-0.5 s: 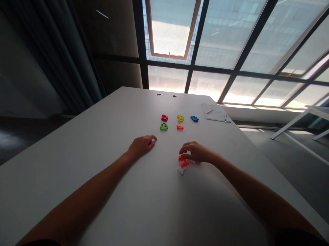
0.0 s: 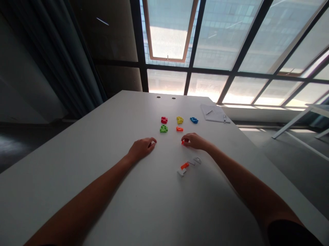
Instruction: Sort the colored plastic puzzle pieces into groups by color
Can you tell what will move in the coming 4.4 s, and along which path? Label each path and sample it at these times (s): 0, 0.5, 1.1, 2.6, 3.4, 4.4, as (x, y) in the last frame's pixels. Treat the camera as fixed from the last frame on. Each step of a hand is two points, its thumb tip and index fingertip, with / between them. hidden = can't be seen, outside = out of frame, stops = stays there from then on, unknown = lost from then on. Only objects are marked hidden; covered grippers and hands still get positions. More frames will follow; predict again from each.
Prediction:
orange puzzle piece: (184, 142) (189, 136) (186, 125) (182, 128) (182, 128) hidden
orange puzzle piece: (185, 166) (185, 166) (185, 166) (185, 166) (182, 136) (182, 125)
right hand: (185, 143)/(181, 143) (190, 137)/(187, 136) (187, 128)/(185, 127) (189, 151)/(187, 151) (184, 137)/(183, 137) (183, 125)/(181, 125)

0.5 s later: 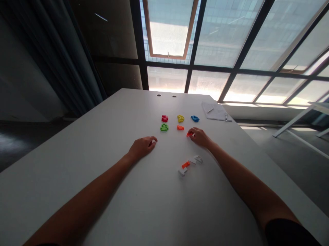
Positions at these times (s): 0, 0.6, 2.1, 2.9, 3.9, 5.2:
orange puzzle piece: (190, 135) (186, 124) (183, 127) (183, 127) hidden hidden
orange puzzle piece: (186, 165) (186, 165) (186, 165) (183, 135) (183, 124) (181, 126)
right hand: (191, 135)/(187, 134) (188, 126)/(185, 125) (190, 150)/(188, 150) (184, 135)/(183, 135) (184, 123)/(182, 123) (190, 128)/(185, 127)

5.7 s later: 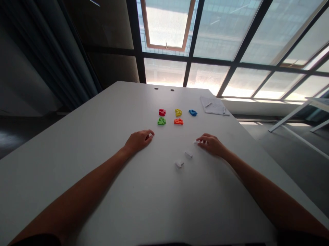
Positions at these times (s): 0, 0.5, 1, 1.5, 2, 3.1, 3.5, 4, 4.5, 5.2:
white puzzle piece: (198, 143) (196, 124) stops
white puzzle piece: (189, 154) (189, 154) (189, 154) (186, 149) (198, 129) (195, 124) (195, 124) hidden hidden hidden
white puzzle piece: (179, 164) (179, 164) (179, 164) (179, 164) (179, 164) (179, 165) (189, 141) (194, 126) (194, 124) (196, 124)
right hand: (197, 143)/(195, 143) (197, 124)/(195, 124) (195, 130)/(191, 129) (188, 150)/(186, 150) (199, 130)/(196, 131) (179, 167)/(176, 164) (189, 141)/(187, 141) (196, 129)/(192, 128) (196, 127)/(198, 120) (195, 125)/(197, 119)

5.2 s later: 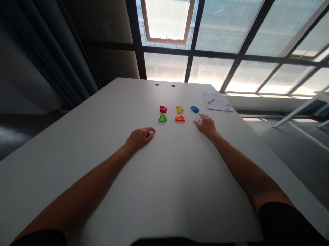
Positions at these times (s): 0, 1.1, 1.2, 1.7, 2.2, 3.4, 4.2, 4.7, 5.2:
left hand: (152, 134)/(154, 133) (154, 136)/(156, 136) (158, 138)/(160, 135) (168, 153)/(168, 137) stops
right hand: (198, 121)/(199, 115) (184, 138)/(181, 126) (177, 148)/(176, 132) (170, 157)/(171, 139) stops

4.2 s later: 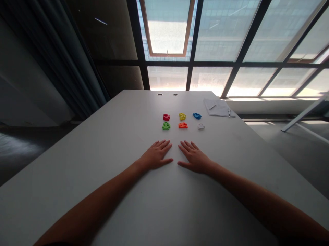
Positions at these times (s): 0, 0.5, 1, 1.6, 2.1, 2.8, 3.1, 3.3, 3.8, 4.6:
group of green puzzle pieces: (166, 126) (166, 126) (166, 126) (166, 126) (166, 126) (170, 129) (170, 135) (169, 141) (164, 149) (161, 148)
group of red puzzle pieces: (167, 118) (167, 118) (167, 118) (167, 118) (167, 118) hidden hidden hidden (167, 137) (165, 138)
group of yellow puzzle pieces: (182, 117) (182, 117) (182, 117) (182, 117) (182, 117) (181, 119) (181, 124) (180, 130) (175, 140) (174, 137)
group of blue puzzle pieces: (197, 115) (197, 115) (197, 115) (197, 115) (197, 115) (197, 115) (197, 115) (197, 115) (197, 115) (185, 140)
left hand: (173, 160)/(173, 145) (173, 160)/(173, 145) (173, 160)/(173, 145) (169, 134)/(165, 119) (175, 123)/(168, 113) (186, 121)/(183, 116) (184, 126)/(182, 122) (181, 128)/(181, 128) (173, 137)/(172, 133) (195, 156)/(192, 143)
right hand: (175, 164)/(177, 146) (175, 164)/(177, 146) (176, 164)/(176, 147) (195, 127)/(199, 118) (190, 117)/(193, 112) (182, 119)/(181, 116) (182, 121)/(181, 122) (180, 121)/(179, 128) (190, 133)/(185, 133) (195, 133)/(190, 134)

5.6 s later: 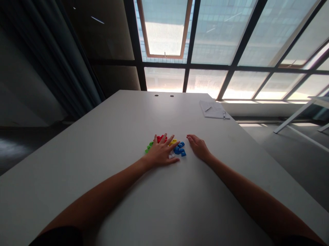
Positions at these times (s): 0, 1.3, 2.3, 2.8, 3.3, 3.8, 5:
group of green puzzle pieces: (150, 147) (131, 140) (112, 137) (112, 138) (112, 138) (112, 138) hidden
group of red puzzle pieces: (160, 139) (144, 133) (120, 129) stops
group of yellow puzzle pieces: (173, 142) (154, 135) hidden hidden (125, 133) (125, 133) hidden
group of blue puzzle pieces: (180, 149) (157, 143) (138, 132) stops
left hand: (179, 161)/(180, 143) (158, 145)/(162, 139) (137, 131)/(141, 128) (141, 128)/(142, 123) (172, 162)/(171, 145) (172, 161)/(171, 144) (137, 136)/(138, 128)
right hand: (188, 137)/(185, 137) (187, 138)/(184, 139) (187, 139)/(184, 139) (188, 137)/(185, 135) (176, 157)/(177, 143) unknown

